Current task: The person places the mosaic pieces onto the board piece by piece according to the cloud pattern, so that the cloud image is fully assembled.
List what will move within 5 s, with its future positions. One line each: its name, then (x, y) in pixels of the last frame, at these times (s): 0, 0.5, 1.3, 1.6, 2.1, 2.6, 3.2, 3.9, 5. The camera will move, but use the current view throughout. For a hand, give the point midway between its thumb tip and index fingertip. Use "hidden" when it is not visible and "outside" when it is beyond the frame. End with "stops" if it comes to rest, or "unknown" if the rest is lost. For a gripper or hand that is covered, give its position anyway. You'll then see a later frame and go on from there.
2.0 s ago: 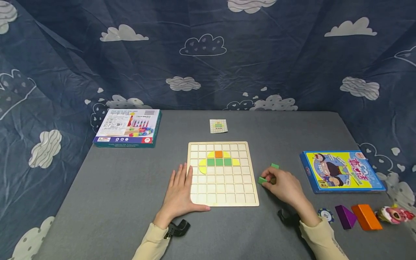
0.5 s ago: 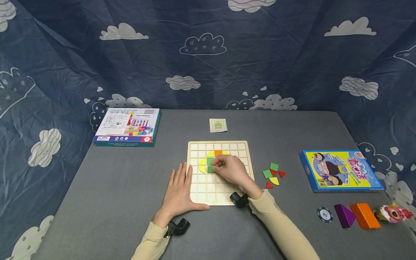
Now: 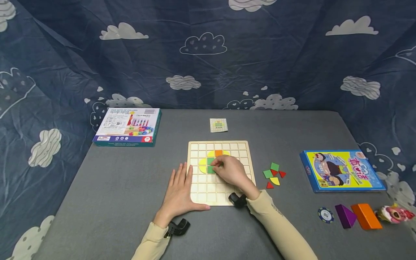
green square tile: (268, 174) (268, 174) (268, 174) (268, 174) (267, 173) (267, 173) (267, 172) (266, 172) (251, 170)
right hand: (218, 166) (218, 166) (220, 168) (228, 167) (260, 164) (273, 172) (274, 174) (271, 172) (256, 170)

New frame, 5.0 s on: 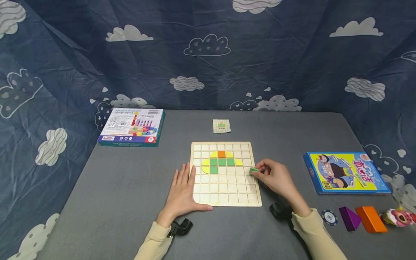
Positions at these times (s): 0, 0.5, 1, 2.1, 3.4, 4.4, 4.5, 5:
green square tile: (254, 170) (234, 169) (225, 170) stops
right hand: (259, 171) (241, 168) (232, 168) (229, 167) (248, 164) (282, 164) (282, 165) (279, 166)

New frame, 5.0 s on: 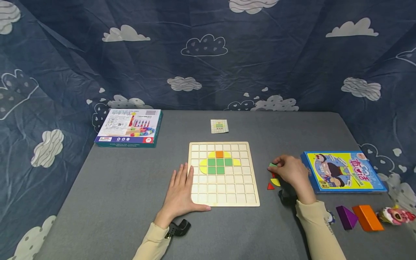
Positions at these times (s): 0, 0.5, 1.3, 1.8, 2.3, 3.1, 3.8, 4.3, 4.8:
green square tile: (272, 167) (267, 166) (252, 165) (235, 170) (230, 170) stops
right hand: (277, 166) (272, 166) (258, 165) (242, 169) (236, 168) (235, 167) (236, 168) (242, 168) (266, 172)

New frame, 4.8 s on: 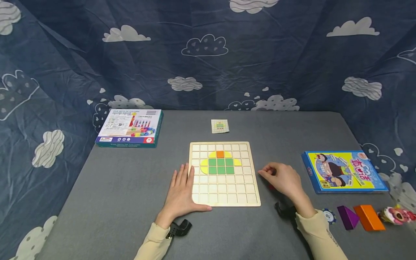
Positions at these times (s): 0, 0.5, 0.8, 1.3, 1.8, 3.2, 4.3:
yellow quarter-circle tile: (277, 181) (276, 180) (275, 180) (274, 180) (274, 178) (241, 170) (237, 170)
right hand: (267, 172) (279, 178) (283, 181) (282, 181) (279, 178) (247, 169) (245, 166)

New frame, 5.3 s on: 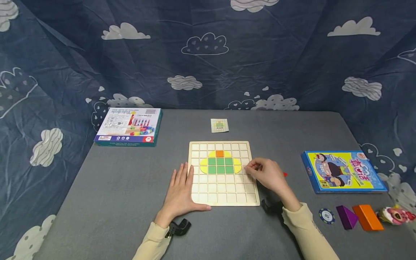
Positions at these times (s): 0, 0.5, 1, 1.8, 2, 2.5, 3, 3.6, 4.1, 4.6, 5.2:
red triangle tile: (273, 172) (273, 172) (273, 171) (273, 173) (273, 173) (259, 170) (234, 172) (217, 176) (212, 178) stops
right hand: (252, 168) (277, 168) (277, 172) (278, 174) (277, 174) (265, 171) (240, 174) (222, 176) (219, 177) stops

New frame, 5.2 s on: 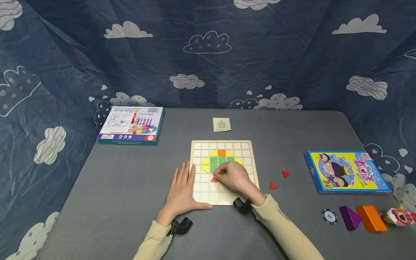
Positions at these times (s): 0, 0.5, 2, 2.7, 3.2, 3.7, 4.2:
red triangle tile: (273, 186) (273, 186) (273, 184) (272, 185) (269, 185) (249, 176) (230, 176)
right hand: (220, 176) (221, 177) (276, 183) (276, 185) (276, 185) (255, 175) (235, 177)

